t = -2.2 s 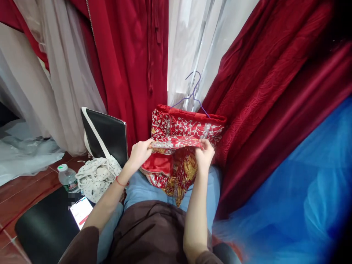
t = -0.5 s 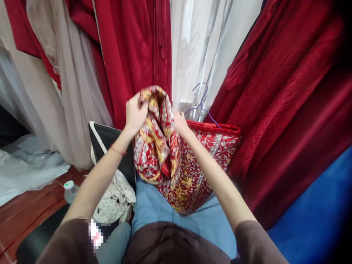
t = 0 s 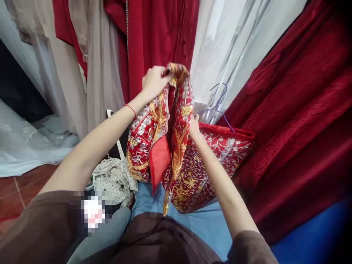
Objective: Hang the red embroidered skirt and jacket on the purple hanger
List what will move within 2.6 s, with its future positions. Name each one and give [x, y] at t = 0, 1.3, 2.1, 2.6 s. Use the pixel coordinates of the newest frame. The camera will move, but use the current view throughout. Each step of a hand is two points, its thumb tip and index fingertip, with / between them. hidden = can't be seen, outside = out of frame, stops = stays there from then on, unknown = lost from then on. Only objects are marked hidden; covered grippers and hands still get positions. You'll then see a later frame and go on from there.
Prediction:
red and gold embroidered jacket: [161, 132] [159, 147] [161, 150] [164, 148]
left hand: [170, 71]/[165, 80] [199, 107]/[192, 103] [205, 118]/[198, 120] [212, 118]/[198, 119]
right hand: [181, 121]/[182, 120] [204, 118]/[202, 113] [224, 117]/[218, 131] [203, 121]/[200, 131]

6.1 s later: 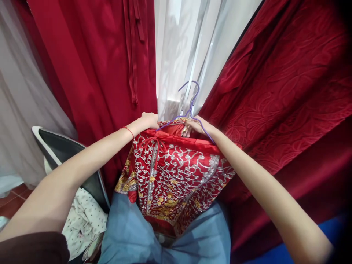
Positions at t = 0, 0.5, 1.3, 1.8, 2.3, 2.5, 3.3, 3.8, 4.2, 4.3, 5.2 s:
red and gold embroidered jacket: [130, 170] [148, 125] [132, 159] [142, 160] [151, 150] [151, 150] [154, 142] [156, 137] [162, 147] [161, 147] [175, 154]
left hand: [158, 130]/[156, 124] [139, 99]/[139, 97] [190, 129]/[174, 111] [179, 125]/[173, 115] [201, 125]/[204, 111] [209, 132]/[210, 123] [212, 132]/[207, 121] [211, 134]/[204, 124] [208, 135]/[204, 125] [205, 141]/[199, 132] [198, 134]/[198, 130]
right hand: [178, 122]/[185, 130] [181, 127]/[186, 131] [194, 124]/[194, 130] [203, 132]/[203, 128] [209, 117]/[211, 114] [209, 125]/[215, 119] [231, 145]/[235, 152] [232, 154]/[238, 162] [237, 166]/[236, 169] [231, 174]/[231, 175] [212, 165]/[216, 167]

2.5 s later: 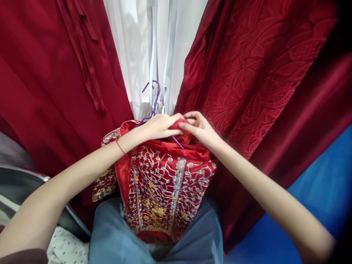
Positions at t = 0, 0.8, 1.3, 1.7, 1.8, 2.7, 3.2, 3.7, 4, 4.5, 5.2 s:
red and gold embroidered jacket: [121, 161] [126, 151] [127, 146] [133, 156] [133, 156] [154, 159] [152, 159] [167, 162] [154, 163] stops
left hand: [181, 131]/[182, 122] [184, 131]/[179, 120] [183, 132]/[177, 123] [181, 134]/[177, 124] [179, 141]/[173, 132] [173, 134]/[173, 130] [171, 128]/[170, 125] [166, 122]/[164, 122] [169, 119]/[166, 122] [138, 136]/[129, 125] [129, 122]/[129, 132]
right hand: [178, 124]/[184, 117] [202, 141]/[206, 148] [204, 149]/[210, 157] [206, 163]/[206, 167] [204, 172]/[204, 172] [192, 162]/[196, 164] [183, 172]/[183, 182] [171, 170]/[173, 177] [173, 159]/[170, 168] [164, 143]/[170, 149] [179, 125]/[189, 142]

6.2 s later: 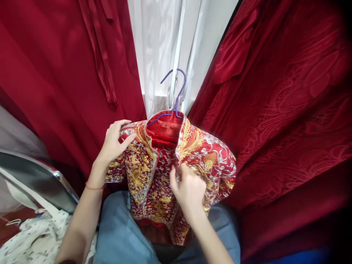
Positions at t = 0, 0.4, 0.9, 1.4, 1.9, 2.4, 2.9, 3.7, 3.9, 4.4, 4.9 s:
red and gold embroidered jacket: [171, 167] [170, 170] [164, 163] [167, 155] [166, 151] stops
left hand: [137, 134]/[133, 123] [137, 135]/[132, 135] [130, 155]/[124, 148] [147, 201]/[147, 201] [161, 217]/[161, 215] [152, 210]/[151, 210] [155, 208]/[153, 210] [158, 210]/[158, 216] [159, 212]/[158, 219] [160, 215]/[160, 216] [162, 219]/[160, 209]
right hand: [176, 165]/[179, 171] [179, 167]/[179, 172] [166, 177]/[167, 182] [170, 201]/[170, 203] [164, 214]/[165, 214] [162, 208]/[164, 212] [162, 217]/[162, 213] [159, 225]/[160, 225] [158, 225]/[160, 224] [160, 224]/[162, 221] [164, 219]/[166, 220]

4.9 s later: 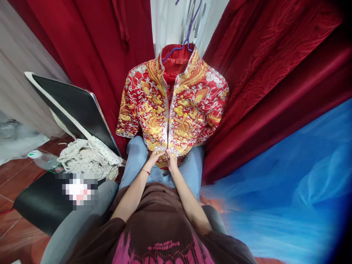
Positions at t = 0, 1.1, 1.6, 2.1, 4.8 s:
right hand: [167, 150]/[168, 153] [166, 149]/[166, 155] [166, 151]/[166, 154] [167, 153]/[166, 154] [163, 130]/[160, 133]

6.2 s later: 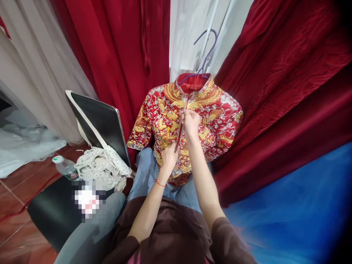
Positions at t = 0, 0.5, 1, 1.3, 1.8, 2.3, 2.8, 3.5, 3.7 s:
left hand: [178, 147]/[176, 146] [179, 148]/[177, 149] [180, 129]/[177, 126] [183, 101]/[186, 97] [186, 101]/[183, 101] [176, 100]/[168, 82] [181, 93]/[166, 91] [179, 140]/[184, 130] [175, 145]/[180, 136]
right hand: [184, 108]/[182, 112] [182, 102]/[180, 110] [186, 106]/[190, 114] [186, 107]/[187, 117] [186, 105]/[188, 115] [208, 104]/[224, 95] [192, 120]/[206, 111] [183, 131]/[192, 120] [182, 138]/[185, 126]

